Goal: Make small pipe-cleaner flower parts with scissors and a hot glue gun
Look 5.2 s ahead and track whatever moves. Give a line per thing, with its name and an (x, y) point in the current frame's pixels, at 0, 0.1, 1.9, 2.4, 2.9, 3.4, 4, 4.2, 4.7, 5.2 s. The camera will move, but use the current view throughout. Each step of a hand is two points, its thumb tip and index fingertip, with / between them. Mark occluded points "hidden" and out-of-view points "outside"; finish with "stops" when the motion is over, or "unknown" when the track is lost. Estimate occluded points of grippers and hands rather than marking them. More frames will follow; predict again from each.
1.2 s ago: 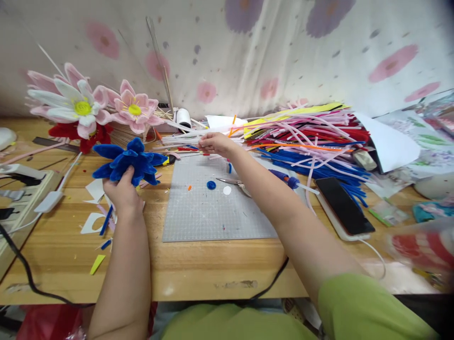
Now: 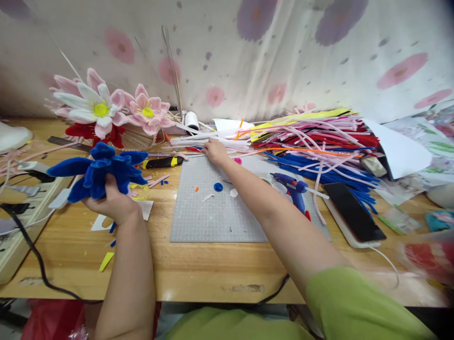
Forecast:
blue pipe-cleaner flower: (104, 169) (103, 169) hidden hidden hidden hidden (148, 167) stops
thin white flower stamens: (208, 197) (208, 197) (208, 197) (208, 197) (208, 197) (208, 197) (212, 197) (205, 189) stops
right hand: (203, 149)/(204, 150) (204, 147)/(204, 149) (178, 170)/(176, 170) (176, 164)/(176, 164) (223, 178)/(222, 175) (226, 181)/(231, 180) (217, 191)/(221, 191) (220, 194)/(226, 195) (226, 190)/(232, 194) (219, 192)/(224, 195)

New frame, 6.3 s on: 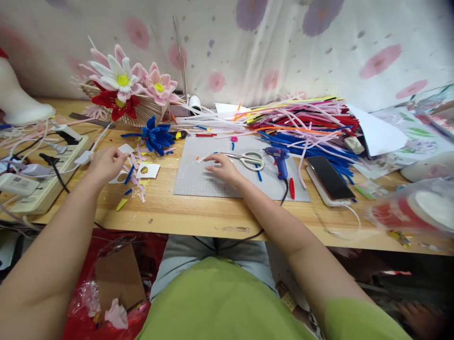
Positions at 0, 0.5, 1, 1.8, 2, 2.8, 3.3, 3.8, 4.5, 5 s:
small yellow felt piece: hidden hidden hidden hidden hidden hidden hidden hidden (204, 166) (216, 171)
left hand: (127, 156)/(122, 158) (140, 185)/(138, 185) (146, 193)/(144, 195) (198, 159)/(199, 156) (198, 156)/(196, 164) (146, 143)/(139, 138) (147, 152)/(135, 144) unknown
right hand: (207, 167)/(204, 163) (225, 160)/(225, 162) (231, 160)/(231, 162) (229, 163)/(228, 164) (233, 161)/(230, 159) (236, 156)/(234, 159) (235, 158)/(233, 160) (235, 159)/(233, 161) (229, 160)/(227, 161) (219, 171)/(223, 165)

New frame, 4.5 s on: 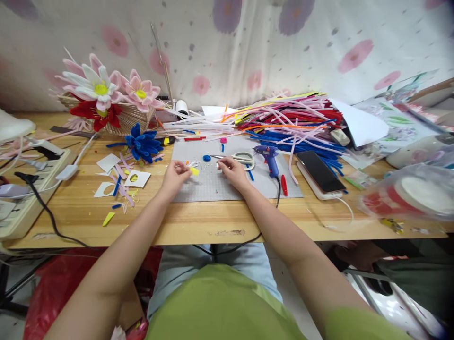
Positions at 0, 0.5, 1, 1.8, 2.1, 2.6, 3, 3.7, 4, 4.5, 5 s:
white-handled scissors: (238, 159) (238, 159) (238, 159) (234, 157) (228, 153) (217, 173) (215, 171) (214, 169) (213, 170) (212, 169) (192, 170)
small yellow felt piece: (194, 171) (206, 175) (204, 177) (193, 168) (190, 166) (190, 167) (190, 167) (190, 167) (190, 168) (189, 168) (168, 170)
left hand: (192, 171)/(182, 166) (203, 169)/(196, 166) (202, 175)/(190, 168) (191, 167)/(177, 166) (189, 165)/(176, 166) (188, 167)/(178, 166) (187, 168)/(178, 166) (187, 168)/(178, 167) (187, 168)/(178, 167) (185, 169)/(177, 168) (167, 171)/(157, 172)
right hand: (218, 163)/(217, 164) (209, 175)/(213, 169) (206, 177)/(211, 172) (242, 160)/(240, 156) (229, 166)/(234, 159) (210, 181)/(225, 181) (206, 177)/(220, 180) (207, 177)/(218, 178) (206, 177)/(217, 177) (207, 177)/(219, 176) (186, 180)/(201, 177)

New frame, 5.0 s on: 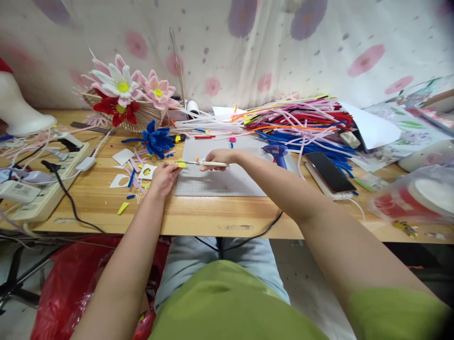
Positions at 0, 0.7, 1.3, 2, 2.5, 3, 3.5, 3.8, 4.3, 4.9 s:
white-handled scissors: (205, 163) (232, 141) (233, 150) (233, 148) (240, 150) stops
small yellow felt piece: (181, 164) (189, 153) (203, 166) (201, 157) (214, 174) (211, 172) (210, 171) (210, 168) (234, 167) (230, 163)
small white disc: (229, 162) (229, 162) (229, 162) (229, 162) (229, 164) (216, 156) (210, 149) stops
left hand: (180, 165)/(170, 166) (187, 157)/(183, 155) (200, 165)/(190, 161) (199, 157)/(191, 155) (212, 171)/(210, 168) (206, 169)/(205, 166) (205, 168)/(203, 166) (207, 167)/(203, 164) (231, 163)/(228, 158) (225, 159)/(228, 154)
right hand: (199, 174)/(211, 172) (228, 152)/(236, 149) (241, 155)/(239, 149) (242, 150)/(237, 145) (230, 162)/(226, 154) (217, 156)/(216, 151) (211, 147)/(211, 142) (225, 145)/(222, 143) (255, 171)/(256, 172) (273, 164)/(281, 159)

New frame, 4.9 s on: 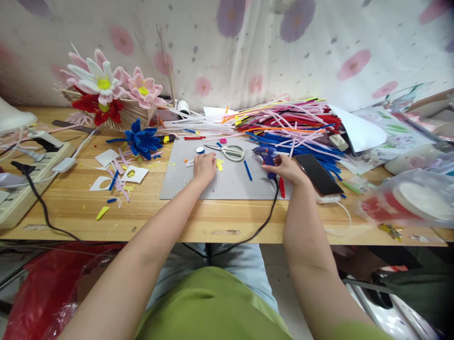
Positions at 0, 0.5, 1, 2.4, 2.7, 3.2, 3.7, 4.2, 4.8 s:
left hand: (214, 161)/(218, 156) (216, 159)/(217, 151) (202, 149)/(202, 149) (189, 165)/(187, 155) (189, 165)/(187, 157) (183, 165)/(182, 157) (193, 166)/(192, 154) (186, 168)/(188, 151) (191, 166)/(188, 153)
right hand: (262, 167)/(270, 161) (259, 166)/(266, 162) (268, 169)/(278, 171) (200, 164)/(193, 156) (200, 163)/(194, 157) (202, 165)/(196, 158) (200, 165)/(197, 157) (204, 165)/(200, 156) (204, 164)/(201, 155)

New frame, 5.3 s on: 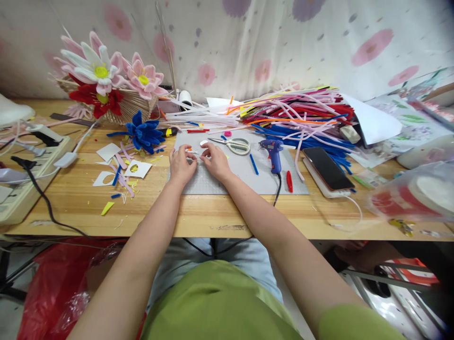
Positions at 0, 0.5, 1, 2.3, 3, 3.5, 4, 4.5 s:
blue hot glue gun: (273, 149) (273, 149) (273, 149) (272, 147) (239, 160) (239, 161) (239, 161) (259, 152)
thin white flower stamens: (199, 156) (223, 137) (209, 158) (211, 162) (214, 166) (214, 166) (213, 163) (214, 159)
left hand: (195, 160)/(193, 148) (188, 155)/(189, 147) (203, 155)/(200, 157) (207, 164)/(209, 166) (208, 165)/(209, 166) (209, 165)/(209, 166) (208, 164)/(210, 165) (208, 161)/(208, 161)
right hand: (203, 157)/(200, 148) (223, 138)/(228, 132) (216, 156)/(220, 151) (262, 154)/(267, 155) (233, 166)/(234, 165) (232, 167)/(234, 166) (233, 166)/(234, 166) (250, 158)/(250, 161)

